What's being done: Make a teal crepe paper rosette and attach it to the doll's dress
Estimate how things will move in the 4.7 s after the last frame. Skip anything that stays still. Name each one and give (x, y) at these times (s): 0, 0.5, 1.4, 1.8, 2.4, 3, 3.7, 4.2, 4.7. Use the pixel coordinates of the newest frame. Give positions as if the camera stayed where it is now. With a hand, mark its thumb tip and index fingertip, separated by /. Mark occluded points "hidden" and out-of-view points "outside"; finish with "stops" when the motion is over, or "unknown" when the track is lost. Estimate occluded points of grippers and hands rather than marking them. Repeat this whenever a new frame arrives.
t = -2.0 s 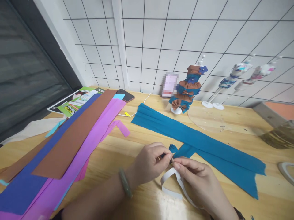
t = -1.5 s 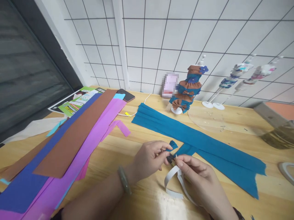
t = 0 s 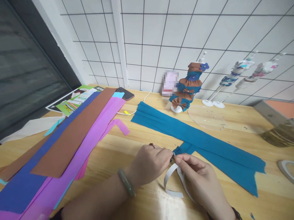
left hand: (170, 155)/(170, 158) (171, 158)/(173, 159) (171, 155)/(177, 158) (173, 155)/(177, 158) (175, 155)/(175, 155) (172, 154)/(174, 156) (170, 154)/(174, 158) (175, 156)/(176, 158) (177, 158)/(175, 161)
right hand: (176, 159)/(174, 162) (176, 159)/(175, 163) (176, 160)/(175, 161) (177, 158)/(176, 159) (177, 160)/(177, 159) (178, 160)/(180, 159) (176, 159)/(176, 153) (177, 159)/(176, 160) (178, 163)/(180, 160)

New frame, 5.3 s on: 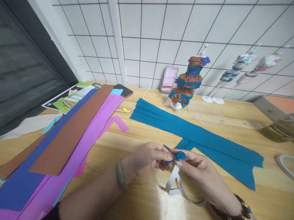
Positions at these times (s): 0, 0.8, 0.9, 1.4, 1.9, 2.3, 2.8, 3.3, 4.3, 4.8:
pleated teal crepe paper bow: (177, 158) (175, 162) (177, 161) (178, 153) (177, 153) (177, 154) (176, 155) (175, 154) (171, 155) (171, 153)
left hand: (175, 158)/(172, 162) (177, 163)/(171, 168) (178, 162)/(171, 168) (177, 162)/(175, 158) (171, 157)/(174, 158) (171, 158)/(172, 161) (170, 159)/(171, 161) (169, 157)/(169, 161) (170, 160)/(167, 165) (173, 156)/(169, 160)
right hand: (175, 161)/(169, 150) (176, 164)/(174, 165) (176, 164)/(176, 165) (175, 159)/(179, 160) (175, 157)/(177, 158) (175, 159)/(176, 160) (173, 161)/(175, 161) (173, 161)/(172, 158) (170, 164)/(169, 147) (176, 158)/(175, 146)

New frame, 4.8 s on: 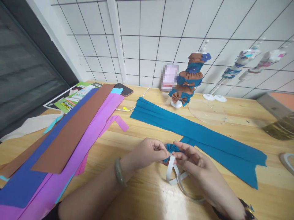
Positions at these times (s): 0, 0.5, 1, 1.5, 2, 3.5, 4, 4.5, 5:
pleated teal crepe paper bow: (170, 152) (168, 149) (166, 147) (166, 148) (164, 146) (163, 153) (162, 155) (166, 171) (170, 185)
roll of white double-sided tape: (189, 186) (189, 186) (189, 186) (185, 181) (185, 178) (180, 207) stops
thread snips with yellow-green handles: (176, 155) (176, 155) (176, 155) (176, 155) (176, 155) (192, 161) (181, 177) (180, 185) (177, 193)
left hand: (173, 154)/(169, 159) (170, 151)/(165, 156) (171, 149)/(164, 152) (170, 150)/(166, 155) (168, 147)/(164, 152) (165, 157)/(160, 161) (164, 158)/(159, 159) (169, 175)/(162, 173) (171, 190)/(164, 186)
right hand: (175, 156)/(175, 145) (183, 147)/(181, 142) (182, 156)/(180, 151) (179, 169)/(174, 173) (183, 164)/(177, 166) (188, 159)/(192, 163) (181, 184)/(169, 173) (181, 193)/(173, 190) (180, 198)/(178, 203)

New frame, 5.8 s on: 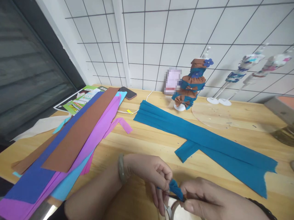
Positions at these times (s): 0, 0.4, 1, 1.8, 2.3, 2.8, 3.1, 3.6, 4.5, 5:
pleated teal crepe paper bow: (174, 188) (168, 160) (161, 145) (160, 143) (158, 135) (175, 155) (176, 158) (180, 176) (173, 148) (173, 147)
roll of white double-sided tape: (183, 213) (183, 213) (183, 213) (170, 201) stops
thread snips with yellow-green handles: (179, 197) (185, 184) (180, 166) stops
left hand: (173, 194)/(168, 191) (167, 166)/(164, 165) (165, 147)/(158, 150) (161, 146)/(158, 148) (159, 139)/(156, 142) (177, 158)/(171, 163) (178, 162)/(172, 166) (181, 180)/(172, 182) (173, 151)/(173, 158) (173, 152)/(174, 156)
right hand: (184, 203)/(181, 209) (184, 190)/(178, 188) (178, 171)/(173, 159) (167, 178)/(165, 185) (167, 185)/(166, 195) (176, 163)/(174, 165) (178, 164)/(178, 167) (181, 181)/(175, 166) (183, 160)/(188, 143) (181, 163)/(185, 144)

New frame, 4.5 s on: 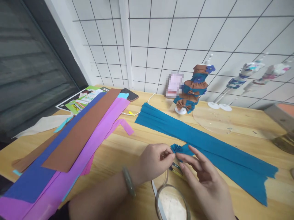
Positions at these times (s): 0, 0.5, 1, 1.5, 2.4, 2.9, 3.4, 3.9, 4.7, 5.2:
pleated teal crepe paper bow: (175, 151) (175, 151) (182, 157) (183, 158) (179, 160) (182, 159) (182, 158) (182, 159) (180, 160) (178, 156)
left hand: (174, 155)/(174, 161) (175, 155)/(176, 160) (175, 164)/(184, 165) (181, 160)/(180, 166) (174, 163)/(174, 163) (179, 164)/(173, 154) (175, 159)/(175, 162) (176, 157)/(178, 162) (179, 162)/(180, 151) (178, 159)/(177, 145)

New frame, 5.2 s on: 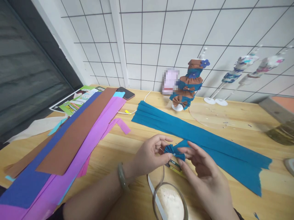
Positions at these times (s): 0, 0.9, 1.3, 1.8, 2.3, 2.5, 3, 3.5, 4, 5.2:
pleated teal crepe paper bow: (174, 153) (175, 161) (173, 154) (175, 160) (173, 153) (174, 157) (176, 156) (175, 157) (175, 157) (175, 153)
left hand: (174, 156)/(173, 142) (174, 166)/(178, 151) (172, 158)/(174, 144) (174, 165)/(178, 150) (173, 158)/(174, 142) (175, 163)/(177, 146) (177, 164)/(179, 146) (175, 164)/(178, 146) (177, 166)/(179, 147) (174, 159)/(172, 139)
right hand: (183, 161)/(188, 143) (184, 157)/(184, 144) (186, 154)/(186, 141) (181, 155)/(182, 142) stops

